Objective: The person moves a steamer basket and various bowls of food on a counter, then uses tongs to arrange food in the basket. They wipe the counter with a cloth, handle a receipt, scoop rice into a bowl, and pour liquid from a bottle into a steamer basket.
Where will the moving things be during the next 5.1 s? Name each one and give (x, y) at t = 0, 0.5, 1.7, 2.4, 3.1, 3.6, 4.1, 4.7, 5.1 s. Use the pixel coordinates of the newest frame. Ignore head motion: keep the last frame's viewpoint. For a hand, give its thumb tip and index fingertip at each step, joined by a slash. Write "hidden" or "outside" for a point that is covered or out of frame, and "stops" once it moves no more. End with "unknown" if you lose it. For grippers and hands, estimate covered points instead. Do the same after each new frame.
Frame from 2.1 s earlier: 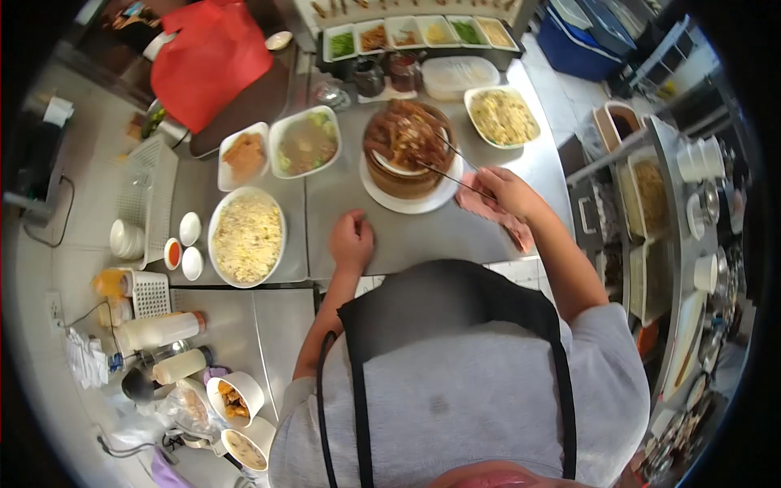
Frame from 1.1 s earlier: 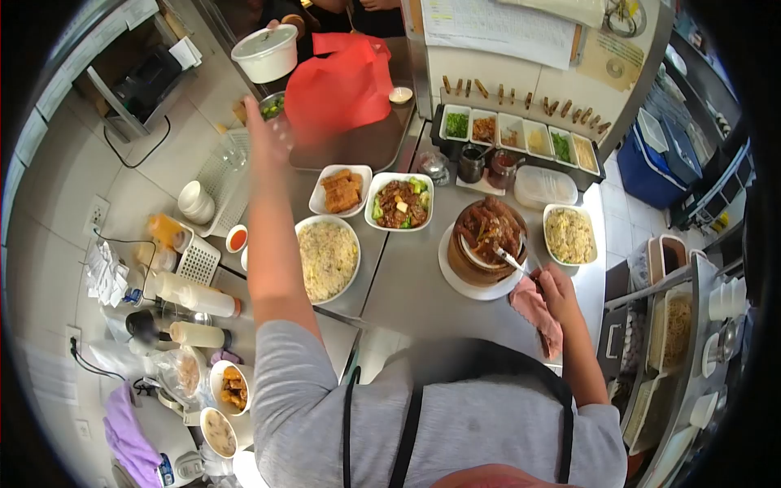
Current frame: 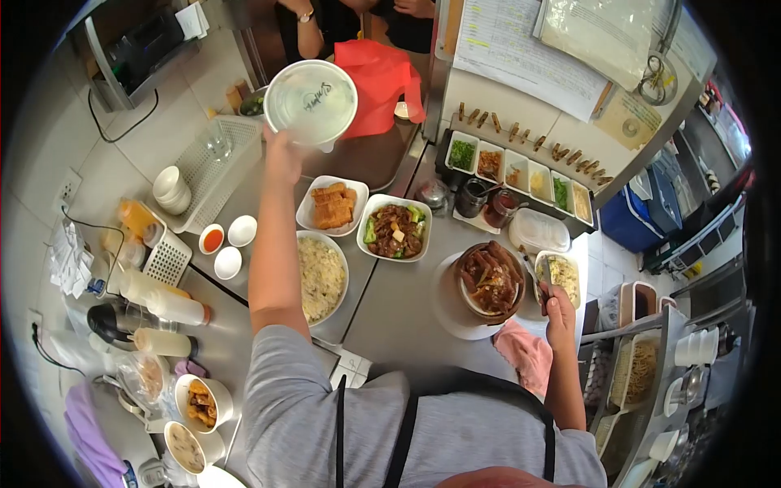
metal tongs: (538, 273) (548, 277) (539, 276) (556, 277) (576, 229) (595, 203) (578, 199) hidden hidden
white lidded takeout tub: (310, 104) (323, 125) (314, 88) (330, 60) (317, 72) (337, 58) (357, 55) (371, 62) (359, 59)
left hand: (292, 131)/(283, 110) (293, 134)/(317, 126) (284, 96)/(301, 87) (324, 64)/(322, 65) (314, 78)/(303, 94) (321, 66)/(324, 60) (338, 64)/(343, 59) (358, 71)/(365, 66) (340, 71)/(353, 65)
right hand: (552, 298)/(542, 289) (560, 304)/(548, 292) (555, 302)/(544, 292) (563, 299)/(553, 291) (586, 242)/(580, 233) (596, 220)/(592, 219) (584, 215)/(584, 210) (556, 165)/(558, 157) (507, 149)/(505, 131)

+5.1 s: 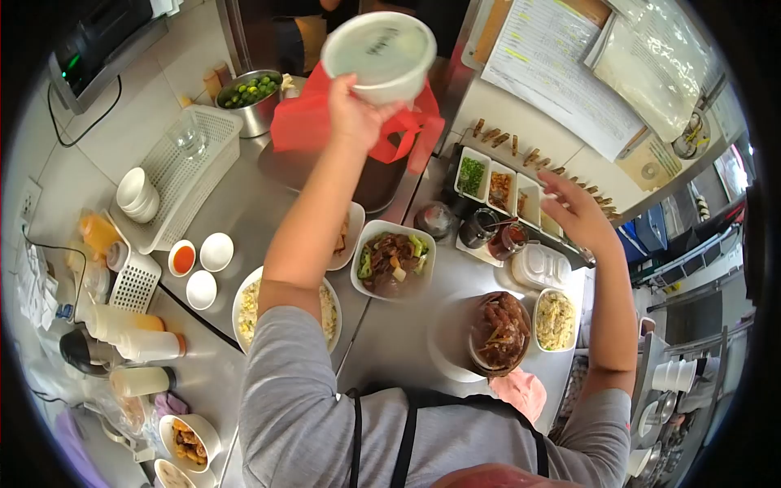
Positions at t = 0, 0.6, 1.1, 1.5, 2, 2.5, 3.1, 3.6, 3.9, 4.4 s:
white lidded takeout tub: (378, 57) (284, 135) (288, 142) stops
large bowl of white rice: hidden hidden (571, 438) (571, 438) (571, 438) (541, 440) (366, 487) (247, 435) (255, 435) (255, 435)
left hand: (351, 72)/(366, 62) (282, 134)/(275, 145) (277, 135)/(294, 120) (453, 475)/(470, 445) (448, 449)/(446, 437) (452, 450)/(440, 435) outside/(344, 474) outside/(292, 479) outside/(293, 487) (275, 271)/(231, 218)
right hand: (548, 204)/(546, 178) (597, 304)/(598, 285) (626, 367)/(629, 339) (589, 403)/(587, 392) (593, 372)/(587, 371) (569, 405)/(563, 394) (428, 462)/(420, 440) (291, 434)/(283, 414) (333, 454)/(328, 437) (516, 399)/(524, 383)

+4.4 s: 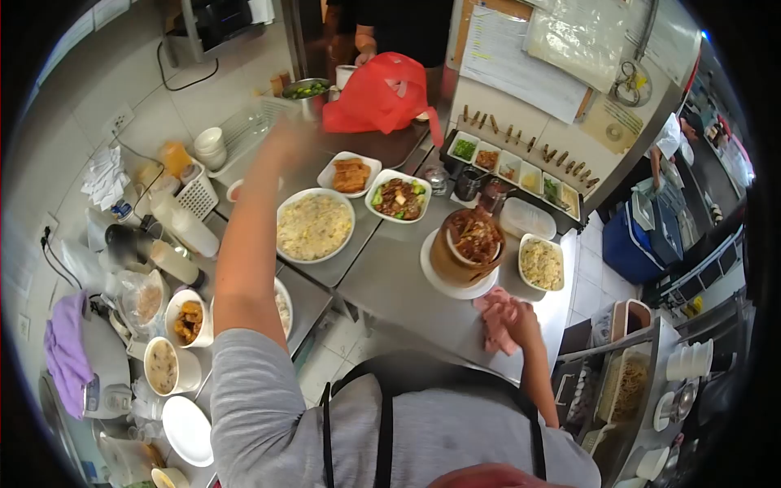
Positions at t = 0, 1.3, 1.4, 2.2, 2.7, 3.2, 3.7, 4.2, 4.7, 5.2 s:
pink cloth: (497, 320) (492, 315) (492, 314) (504, 315) (497, 298) (495, 288) (491, 292) (490, 278) (491, 285) (493, 293)
bamboo steamer basket of chicken feet: (469, 245) (469, 245) (469, 245) (469, 245) (469, 245) (456, 256) (448, 262) (444, 255) stops
round white underplate: (458, 265) (458, 265) (458, 265) (458, 265) (458, 265) (446, 273) (441, 280) (440, 270) stops
left hand: (320, 131)/(302, 115) (93, 443)/(89, 426) (88, 450)/(83, 429) (201, 148)/(210, 155) (424, 246)/(421, 236) (416, 275)/(414, 262) (402, 264)/(401, 240) (409, 279)/(399, 258) (410, 317)/(401, 297) (327, 358)/(340, 352)
right hand: (501, 318)/(508, 302) (498, 292)/(501, 290) (500, 293)/(505, 287) (529, 312)/(526, 319) (501, 285)/(506, 279) (487, 275)/(486, 261) (481, 280)/(479, 269) (484, 270)/(477, 257) (486, 292)/(482, 278) (484, 292)/(485, 275)

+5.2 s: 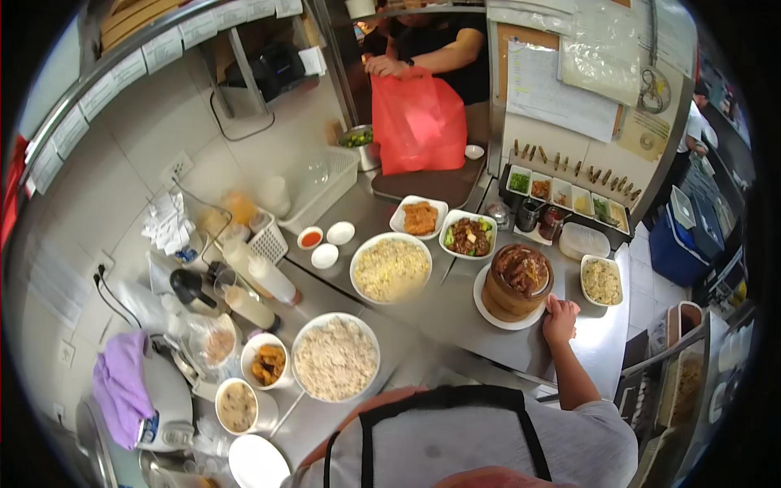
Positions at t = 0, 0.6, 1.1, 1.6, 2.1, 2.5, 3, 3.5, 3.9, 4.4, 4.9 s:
pink cloth: (561, 315) (563, 311) (567, 306) (562, 289) (533, 237) (559, 270) (559, 282) (559, 297) (561, 296) (568, 301) (566, 325)
left hand: (421, 390)/(430, 383) (474, 360)/(478, 356) (490, 292)/(486, 286) (498, 245)/(497, 241) (506, 249)/(512, 243) (503, 250)/(509, 243) (498, 256)/(503, 247) (500, 258)/(502, 247) (494, 272)/(495, 260) (495, 271)/(491, 257) (502, 288)/(497, 274)
right hand: (554, 315)/(553, 299) (552, 314)/(550, 297) (555, 312)/(553, 296) (565, 263)/(559, 269) (532, 240)/(524, 238) (555, 266)/(551, 263) (561, 265)/(555, 263) (558, 271)/(553, 272) (562, 268)/(558, 270) (574, 282)/(570, 278) (579, 302)/(576, 298)

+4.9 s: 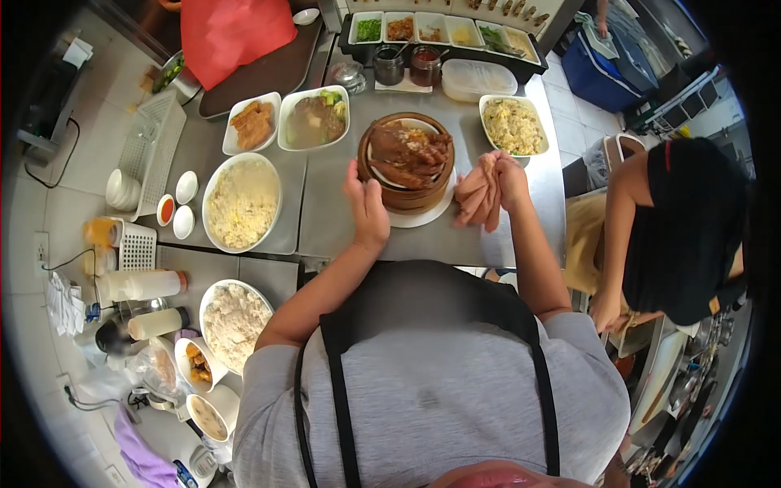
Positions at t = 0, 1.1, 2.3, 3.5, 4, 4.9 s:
pink cloth: (478, 195) (467, 202) (462, 192) (468, 187) (468, 194) (457, 183)
bamboo steamer basket of chicken feet: (406, 160) (397, 147) stops
paper receipt: hidden hidden hidden (158, 95) (321, 220) (336, 220)
left hand: (366, 181)/(355, 162) (373, 272)/(380, 255) unknown
right hand: (488, 163)/(483, 158) (461, 165)/(459, 153) (459, 157)/(460, 146) (455, 154)/(454, 137) (461, 172)/(453, 161) (377, 237)/(360, 233)

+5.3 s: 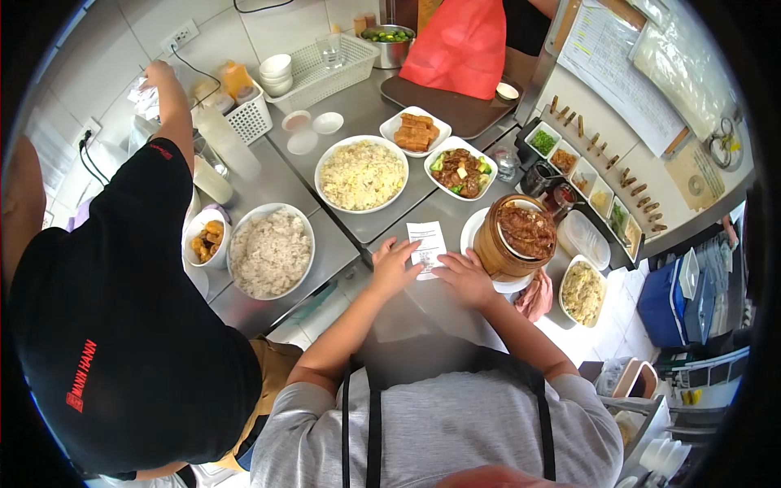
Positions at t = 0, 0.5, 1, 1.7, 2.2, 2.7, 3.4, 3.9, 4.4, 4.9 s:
paper receipt: (427, 249) (427, 245) (422, 245) (419, 245) (421, 245) (421, 246) (420, 246) (420, 245) (417, 247) (411, 249)
left hand: (420, 267)/(417, 243) (416, 263)/(414, 241) (397, 270)/(387, 250) (99, 236)/(85, 235) (112, 387)/(104, 384) (175, 460)/(173, 463) (365, 374)/(362, 374) (371, 284)/(360, 269) (414, 268)/(404, 245) (411, 272)/(399, 249)
right hand: (446, 284)/(438, 270) (438, 145)/(444, 121) (445, 256)/(436, 244) (444, 258)/(435, 243) (444, 259)/(437, 242) (443, 259)/(434, 243) (445, 260)/(435, 243) (443, 258)/(435, 243) (442, 258)/(433, 244) (427, 249)/(425, 245)

